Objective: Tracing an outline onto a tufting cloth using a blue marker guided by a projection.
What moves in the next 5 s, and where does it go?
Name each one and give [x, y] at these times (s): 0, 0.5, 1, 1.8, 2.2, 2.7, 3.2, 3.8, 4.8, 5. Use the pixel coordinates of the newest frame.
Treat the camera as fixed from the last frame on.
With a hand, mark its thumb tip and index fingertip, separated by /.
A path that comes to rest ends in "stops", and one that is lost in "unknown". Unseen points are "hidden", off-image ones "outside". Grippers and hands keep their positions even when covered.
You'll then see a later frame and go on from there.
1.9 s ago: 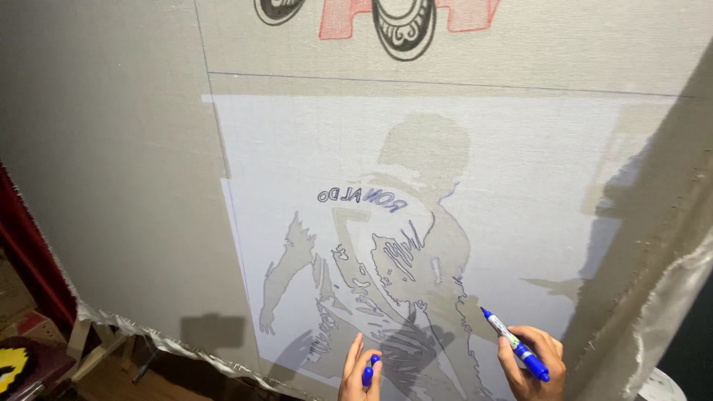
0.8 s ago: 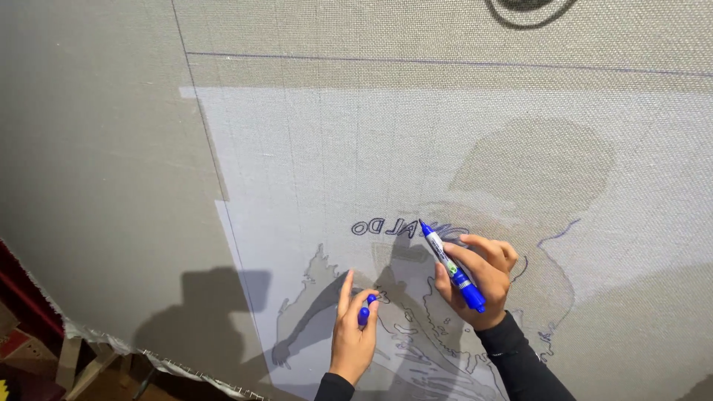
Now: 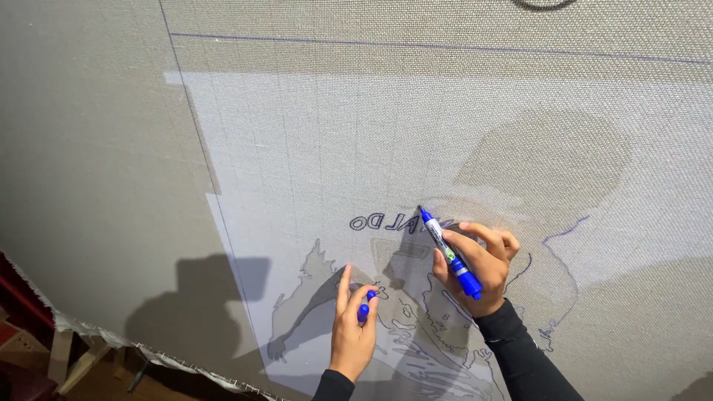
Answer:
blue marker: [450, 253] [446, 252] [442, 252] [438, 254] [444, 254] [448, 254] [448, 258] [438, 252] stops
right hand: [435, 252]/[448, 234] [429, 254]/[441, 235] [425, 252]/[436, 235] [423, 254]/[432, 237] [427, 254]/[437, 237] [431, 254]/[443, 236] [431, 257]/[442, 240] [422, 250]/[432, 236] stops

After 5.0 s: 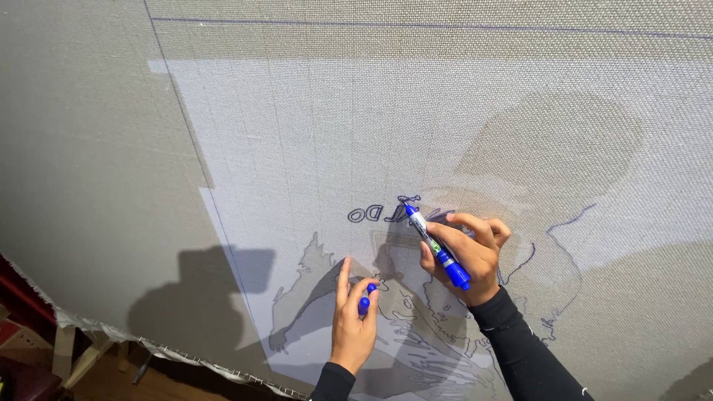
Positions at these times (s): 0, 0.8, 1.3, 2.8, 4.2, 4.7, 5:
blue marker: [437, 245] [531, 251] [526, 252] [470, 244] [470, 254] [562, 247] [537, 197]
blue marker cap: [365, 300] [373, 298] [385, 294] [384, 293] [387, 293] [393, 293] [398, 288]
left hand: [375, 292]/[375, 283] [382, 287]/[381, 277] [394, 284]/[391, 275] [395, 281]/[390, 272] [396, 283]/[393, 274] [403, 282]/[399, 271] [406, 278]/[401, 268]
right hand: [420, 243]/[430, 227] [513, 248]/[529, 231] [508, 249]/[524, 233] [451, 240]/[466, 226] [451, 252]/[465, 237] [542, 246]/[561, 225] [525, 226]/[523, 191]

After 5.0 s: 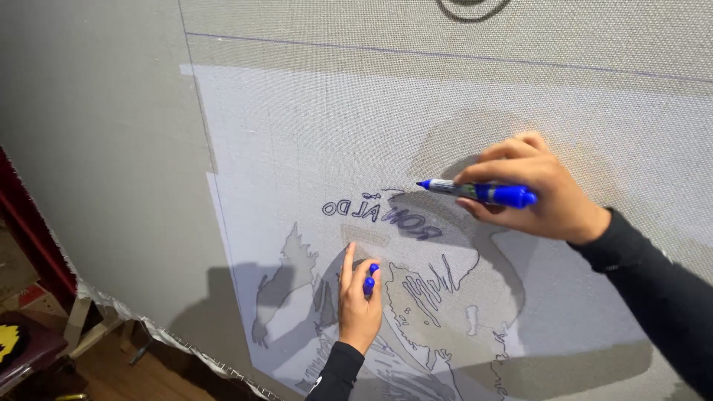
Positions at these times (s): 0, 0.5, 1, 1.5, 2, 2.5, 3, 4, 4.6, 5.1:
blue marker: [476, 192] [427, 178] [422, 178] [423, 177] [429, 177] [438, 180] [444, 184] [457, 189] [467, 196] [474, 203]
blue marker cap: [370, 281] [371, 277] [369, 275] [369, 275] [369, 274] [383, 253] stops
left hand: [378, 272]/[375, 263] [381, 269]/[378, 260] [379, 267]/[376, 259] [379, 268]/[376, 258] [378, 268]/[376, 258] [393, 246]/[392, 235] stops
right hand: [466, 217]/[463, 185] [433, 204]/[410, 180] [423, 204]/[409, 185] [423, 205]/[410, 186] [427, 208]/[414, 188] [437, 209]/[422, 190] [441, 213]/[429, 194] [452, 220]/[443, 201] [465, 225]/[450, 206] [472, 231]/[456, 211]

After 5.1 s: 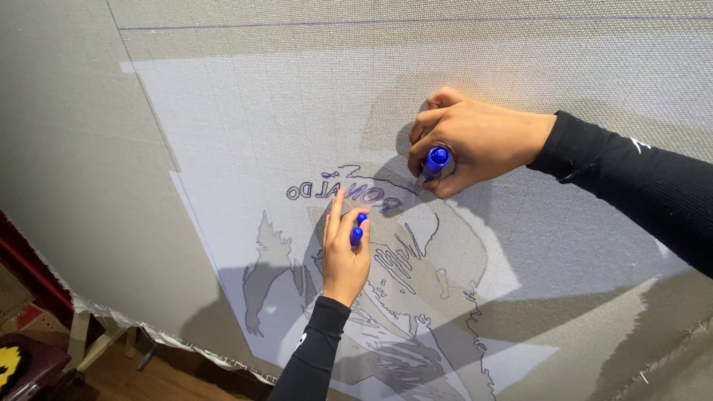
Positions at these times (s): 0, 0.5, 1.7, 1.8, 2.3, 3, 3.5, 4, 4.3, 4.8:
blue marker: [432, 167] [442, 174] [503, 124] [532, 116] [530, 185] [490, 211] [485, 210] [482, 216] [486, 215] [493, 217]
right hand: [433, 196]/[416, 178] [442, 205]/[425, 185] [480, 154]/[479, 122] [506, 128]/[512, 101] [507, 188]/[514, 155] [471, 206]/[469, 187] [464, 206]/[465, 188] [461, 213]/[462, 195] [465, 213]/[468, 194] [469, 215]/[475, 191]

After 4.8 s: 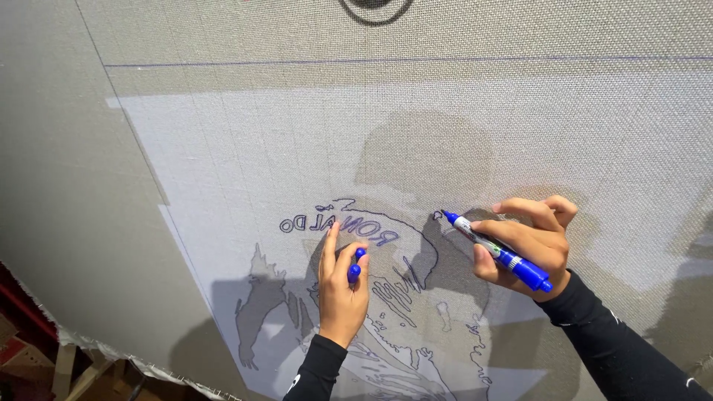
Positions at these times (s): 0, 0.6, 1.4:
blue marker: [496, 251] [489, 247] [465, 259]
right hand: [472, 248]/[477, 225] [469, 244]/[479, 226] [444, 256]/[452, 239]

